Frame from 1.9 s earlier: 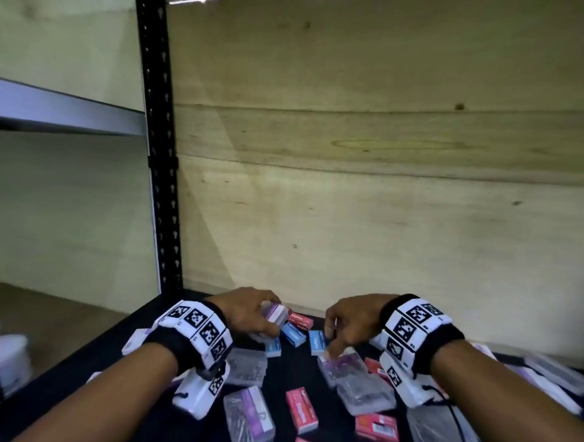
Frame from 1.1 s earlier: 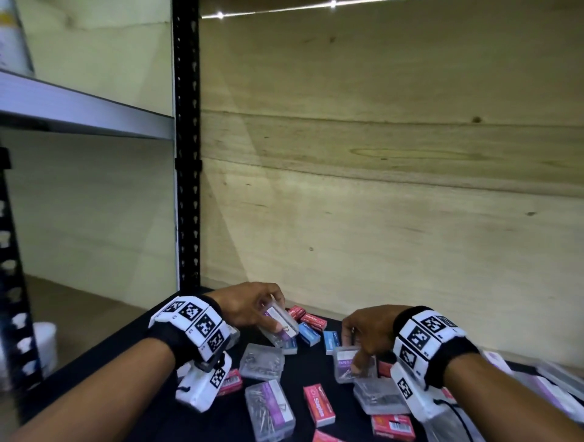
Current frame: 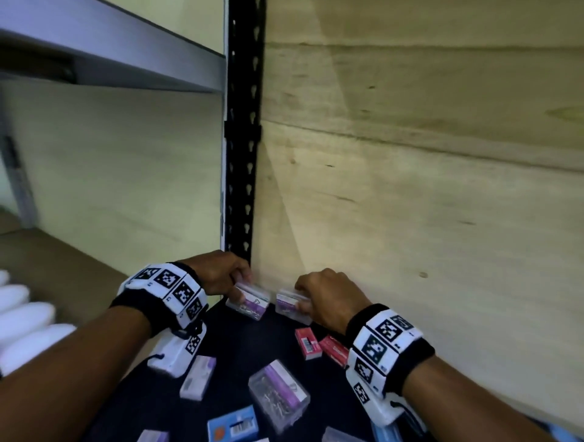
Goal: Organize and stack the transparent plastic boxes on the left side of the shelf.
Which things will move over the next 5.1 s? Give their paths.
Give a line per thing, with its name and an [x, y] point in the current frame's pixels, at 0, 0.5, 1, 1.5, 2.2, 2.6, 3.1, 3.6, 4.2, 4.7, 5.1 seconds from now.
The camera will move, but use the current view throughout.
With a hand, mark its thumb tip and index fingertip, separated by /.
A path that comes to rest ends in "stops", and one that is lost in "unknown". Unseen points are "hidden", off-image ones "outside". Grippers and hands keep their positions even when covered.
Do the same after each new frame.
clear plastic box with purple label: [278, 395] [278, 395] [278, 395] [278, 395] [278, 395] [278, 395] [278, 395] [281, 390] [284, 384] [287, 374] [281, 361]
clear plastic box with purple label: [342, 436] [342, 436] [342, 436] [342, 436] [342, 436] [342, 436] [342, 436] outside [352, 427] [346, 406] [340, 412]
small red staple box: [308, 343] [308, 343] [308, 343] [312, 343] [361, 359] [391, 359] stops
small red staple box: [334, 350] [334, 350] [334, 350] [330, 347] [397, 356] [425, 373] hidden hidden hidden hidden hidden
left hand: [244, 300]/[249, 283] [244, 296]/[253, 281] [258, 298]/[256, 281] [322, 359]/[293, 332] [365, 376]/[330, 349] [401, 381]/[364, 346] [345, 371]/[326, 343] [282, 406]/[308, 374] [275, 418]/[296, 384] [281, 384]/[294, 360] [274, 366]/[287, 344]
right hand: [299, 304]/[303, 291] [293, 309]/[299, 300] [316, 312]/[319, 302] [335, 364]/[354, 345] [408, 370]/[419, 357] [437, 386]/[458, 384] [414, 392]/[415, 375] outside/[355, 441] outside/[352, 431] [344, 378]/[352, 397] [330, 410]/[349, 410]

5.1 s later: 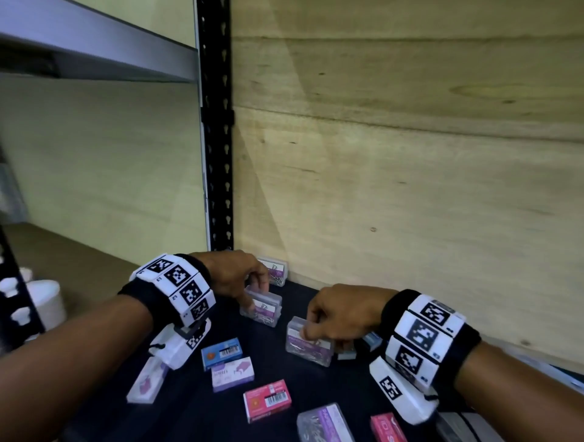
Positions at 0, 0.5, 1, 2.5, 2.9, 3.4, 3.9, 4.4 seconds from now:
clear plastic box with purple label: [237, 260] [237, 260] [237, 260] [241, 267] [250, 271] [239, 266] stops
clear plastic box with purple label: [273, 271] [273, 271] [273, 271] [272, 272] [290, 281] hidden hidden hidden
clear plastic box with purple label: [261, 306] [238, 291] [236, 290] [236, 290] [236, 290] [236, 290] hidden hidden
clear plastic box with purple label: [309, 342] [286, 305] [279, 305] stops
small white and purple box: [148, 380] [148, 380] [148, 380] [148, 380] [148, 380] [148, 380] [160, 375] [158, 347]
small white and purple box: hidden [192, 321] [192, 321] [192, 321] [192, 321] [192, 321] [191, 323] [200, 331]
left hand: [254, 308]/[265, 293] [229, 288]/[242, 275] [232, 250]/[244, 248] [246, 260]/[250, 257] [254, 264]/[258, 260] [192, 302]/[171, 295] [170, 390]/[131, 384] [150, 366]/[139, 352]
right hand: [297, 331]/[314, 334] [281, 292]/[299, 299] [271, 277]/[293, 287] [286, 270]/[288, 261] [298, 279]/[310, 269] [241, 294]/[242, 290] [213, 320]/[185, 310] [212, 335]/[204, 320]

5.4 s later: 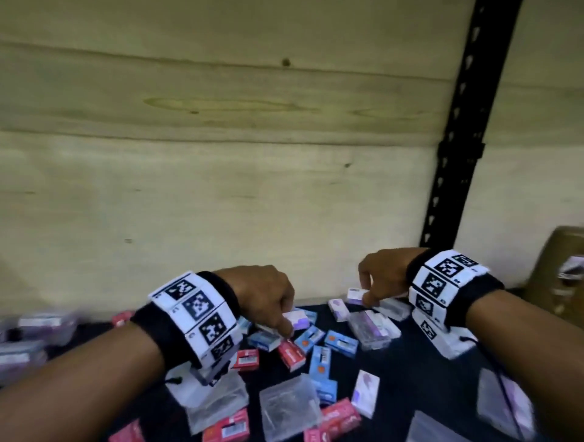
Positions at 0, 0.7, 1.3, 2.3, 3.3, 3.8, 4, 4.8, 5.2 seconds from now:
clear plastic box with purple label: [369, 329] [372, 330] [375, 330] [367, 327] [192, 312] outside outside outside outside
clear plastic box with purple label: [394, 309] [394, 309] [396, 304] [401, 303] [253, 291] [83, 334] [31, 367] outside outside
small white and purple box: [296, 320] [397, 367] [390, 366] stops
small white and purple box: [359, 296] [435, 342] stops
left hand: [296, 332]/[286, 313] [398, 379]/[378, 355] [367, 323]/[383, 314] [361, 340]/[366, 318] [181, 318]/[190, 295] outside outside outside outside
right hand: [364, 307]/[375, 295] [438, 351]/[452, 342] [404, 321]/[408, 302] [407, 306]/[412, 307] [262, 290]/[270, 294] [90, 337]/[107, 329] [32, 369]/[60, 357] outside/[14, 366] outside

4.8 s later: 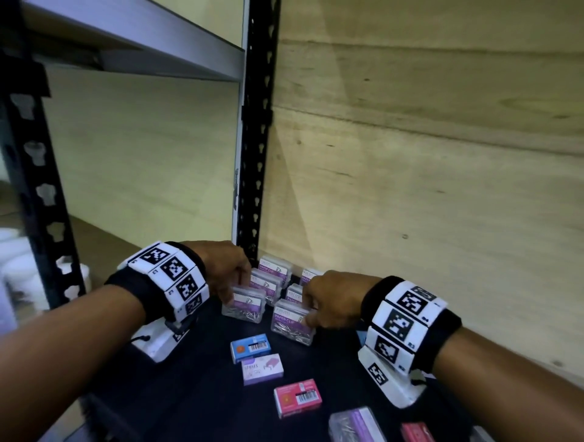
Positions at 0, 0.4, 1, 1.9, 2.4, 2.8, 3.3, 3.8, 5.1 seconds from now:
clear plastic box with purple label: [293, 322] [295, 328] [300, 339] stops
clear plastic box with purple label: [570, 398] [570, 398] [570, 398] [570, 398] [570, 398] [570, 398] [570, 398] outside [507, 365]
small white and purple box: [262, 368] [262, 368] [301, 359] [495, 369] outside outside outside hidden hidden
small blue staple box: [250, 347] [250, 347] [257, 351] [388, 366] [519, 387] [519, 359] [533, 366] hidden hidden
left hand: [232, 302]/[245, 285] [226, 348]/[234, 323] [250, 364]/[246, 348] [386, 372]/[381, 354] [518, 394]/[503, 378] [510, 366]/[489, 352] [540, 375]/[561, 365] [572, 397]/outside [506, 340]/[509, 328]
right hand: [303, 322]/[312, 310] [276, 360]/[279, 344] [314, 368]/[322, 349] [515, 384]/[519, 366] outside outside outside outside outside

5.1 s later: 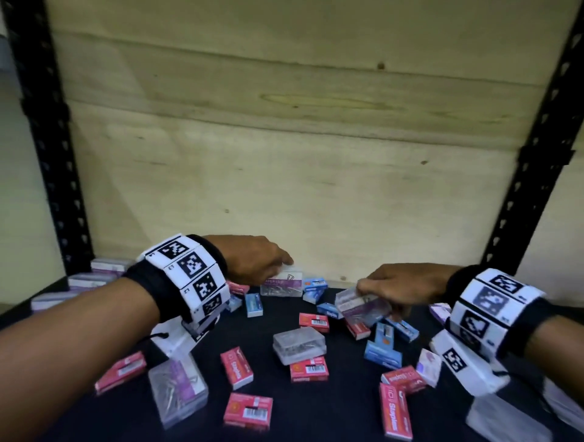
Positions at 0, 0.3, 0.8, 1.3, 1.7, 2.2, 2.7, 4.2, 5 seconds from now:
clear plastic box with purple label: [282, 283] [216, 284] [70, 313] [33, 330] [31, 333] [22, 332] stops
clear plastic box with purple label: [362, 304] [306, 292] [166, 313] [101, 328] [95, 330] stops
clear plastic box with purple label: [178, 389] [178, 389] [178, 389] [178, 389] [178, 389] [178, 389] [180, 388] [193, 359] [32, 357]
clear plastic box with purple label: [506, 421] [506, 421] [506, 421] [506, 421] [506, 421] [506, 421] [506, 421] [395, 324] [176, 322]
left hand: [282, 266]/[293, 259] [216, 263]/[228, 258] [73, 290]/[95, 287] [26, 312]/[50, 311] [31, 316]/[51, 311] [112, 319]/[127, 306] [152, 417]/[205, 384] [192, 368]/[213, 349] [29, 362]/[61, 332]
right hand: [353, 286]/[372, 308] [297, 275]/[321, 289] [165, 308]/[181, 302] [106, 326]/[132, 312] [104, 330]/[133, 314] [196, 309]/[210, 295] [388, 338]/[398, 332] [374, 306]/[374, 335] [169, 342]/[153, 321]

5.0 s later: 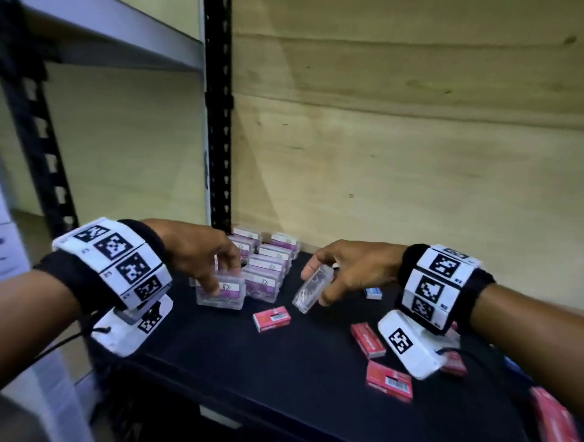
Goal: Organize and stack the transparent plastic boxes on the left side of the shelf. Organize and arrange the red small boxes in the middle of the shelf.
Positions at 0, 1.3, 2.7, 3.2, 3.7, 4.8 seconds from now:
clear plastic box with purple label: [221, 291] [188, 291] [190, 286] hidden hidden hidden
clear plastic box with purple label: [313, 288] [240, 294] hidden hidden hidden hidden
small red staple box: [272, 318] [272, 318] [305, 324] [330, 264] [331, 258] hidden
small red staple box: [367, 340] hidden [364, 326] [373, 267] [360, 263] hidden
small blue staple box: [371, 288] [371, 288] [371, 288] [371, 288] [371, 288] [425, 277]
small blue staple box: [345, 278] [345, 278] [345, 278] [345, 278] [345, 278] [374, 280]
left hand: [221, 294]/[238, 277] [194, 284]/[208, 266] [304, 336]/[322, 319] [328, 267]/[334, 252] [329, 259]/[329, 250] [376, 287]/[359, 266]
right hand: [319, 302]/[305, 282] [248, 284]/[253, 273] [370, 340]/[351, 316] [375, 276]/[371, 264] [363, 270]/[358, 260] [431, 289]/[434, 275]

